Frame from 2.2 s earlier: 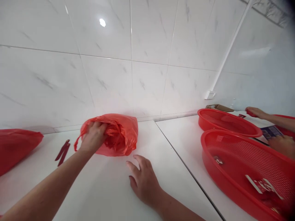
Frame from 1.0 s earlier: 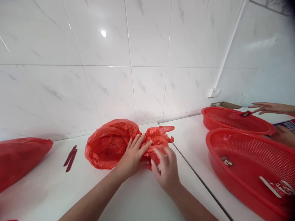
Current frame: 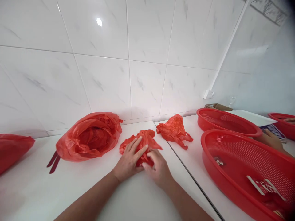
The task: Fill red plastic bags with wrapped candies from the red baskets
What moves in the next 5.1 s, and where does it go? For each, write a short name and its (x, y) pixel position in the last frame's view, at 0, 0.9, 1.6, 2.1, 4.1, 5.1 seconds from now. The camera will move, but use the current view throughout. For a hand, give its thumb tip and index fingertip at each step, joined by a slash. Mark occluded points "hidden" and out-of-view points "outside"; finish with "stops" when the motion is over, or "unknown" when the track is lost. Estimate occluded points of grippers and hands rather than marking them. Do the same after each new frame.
small red plastic bag: hidden (162, 133) (152, 146) (166, 146) (156, 175) (156, 178)
crumpled red plastic bag: (174, 130) hidden (143, 127) (135, 126) (146, 133) (146, 133)
left hand: (144, 163)/(147, 147) (150, 153)/(153, 140) (129, 144)/(134, 141) (128, 137)/(127, 133) (145, 168)/(153, 163) (141, 175)/(148, 168)
right hand: (147, 162)/(146, 159) (164, 146)/(163, 145) (176, 144)/(178, 149) (188, 145)/(189, 147) (167, 166)/(167, 160) (180, 140)/(174, 140)

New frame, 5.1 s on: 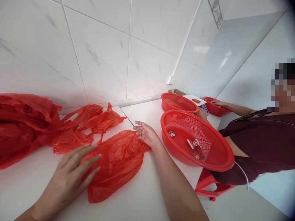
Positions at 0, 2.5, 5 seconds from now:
handful of red and white wrapped candies: (195, 145) (184, 131) (121, 155)
left hand: (96, 166)/(104, 157) (90, 157)/(91, 147) (92, 158)/(92, 147)
right hand: (141, 123)/(136, 123) (183, 137)/(181, 135) unknown

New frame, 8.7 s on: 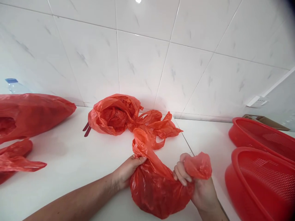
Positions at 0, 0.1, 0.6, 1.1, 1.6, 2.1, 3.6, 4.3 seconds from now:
small red plastic bag: (159, 185) (158, 185) (154, 195) (159, 199) (155, 195) (155, 197) (163, 197) (173, 188)
left hand: (148, 158)/(153, 157) (147, 157)/(153, 157) (162, 176)/(157, 178) (167, 203)/(163, 158) (152, 155)/(161, 172) (153, 161)/(158, 162) (158, 189)/(164, 193) outside
right hand: (197, 159)/(187, 165) (203, 160)/(177, 165) (154, 187)/(147, 168) (162, 162)/(160, 171) (172, 163)/(164, 182) (157, 173)/(157, 159) (172, 161)/(172, 158) (179, 157)/(179, 156)

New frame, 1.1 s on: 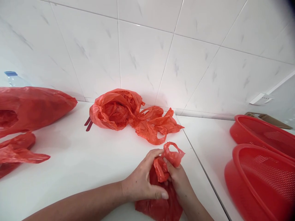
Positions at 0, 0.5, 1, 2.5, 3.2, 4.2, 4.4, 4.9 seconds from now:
small red plastic bag: (161, 192) (157, 188) (157, 190) (165, 190) (175, 181) (106, 164) (64, 145) (48, 144)
small red plastic bag: (149, 131) (149, 131) (149, 131) (149, 131) (149, 131) (149, 131) (149, 131) (142, 144)
left hand: (169, 195)/(164, 153) (154, 149)/(163, 166) (155, 155)/(160, 156) (160, 182)/(166, 186) outside (103, 167)/(104, 166) (64, 147)/(59, 142) (115, 165)/(125, 159)
right hand: (164, 157)/(162, 165) (174, 158)/(165, 175) (159, 167)/(159, 154) (174, 156)/(173, 154) (180, 153)/(180, 151) (160, 159)/(161, 149) (156, 155)/(157, 140) (155, 159)/(150, 155)

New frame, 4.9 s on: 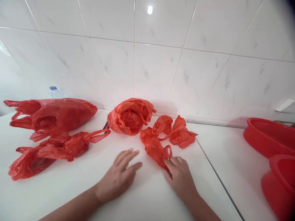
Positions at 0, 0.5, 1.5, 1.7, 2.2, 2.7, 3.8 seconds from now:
small red plastic bag: (157, 149) (150, 161) (160, 176) (161, 172) (167, 168) (177, 176) (173, 177)
left hand: (131, 168)/(140, 163) (147, 159)/(152, 153) (149, 169)/(148, 173) (138, 156)/(137, 158) (143, 163)/(146, 147) (157, 198)/(168, 165) (161, 170)/(160, 172)
right hand: (168, 167)/(163, 162) (165, 174)/(166, 181) (161, 179)/(157, 173) (179, 172)/(170, 165) (209, 170)/(193, 156) (182, 173)/(177, 173) (179, 181)/(168, 169)

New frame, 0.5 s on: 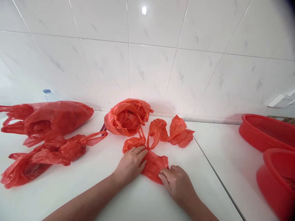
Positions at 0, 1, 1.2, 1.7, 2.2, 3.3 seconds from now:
small red plastic bag: (148, 161) (158, 176) (159, 172) (165, 168) (175, 175) (171, 176)
left hand: (144, 160)/(149, 153) (146, 170)/(145, 173) (135, 156)/(135, 159) (140, 164)/(143, 147) (155, 198)/(165, 164) (158, 170)/(158, 172)
right hand: (163, 173)/(165, 180) (159, 178)/(155, 173) (177, 171)/(168, 164) (205, 168)/(190, 154) (180, 172)/(175, 172) (177, 180)/(167, 168)

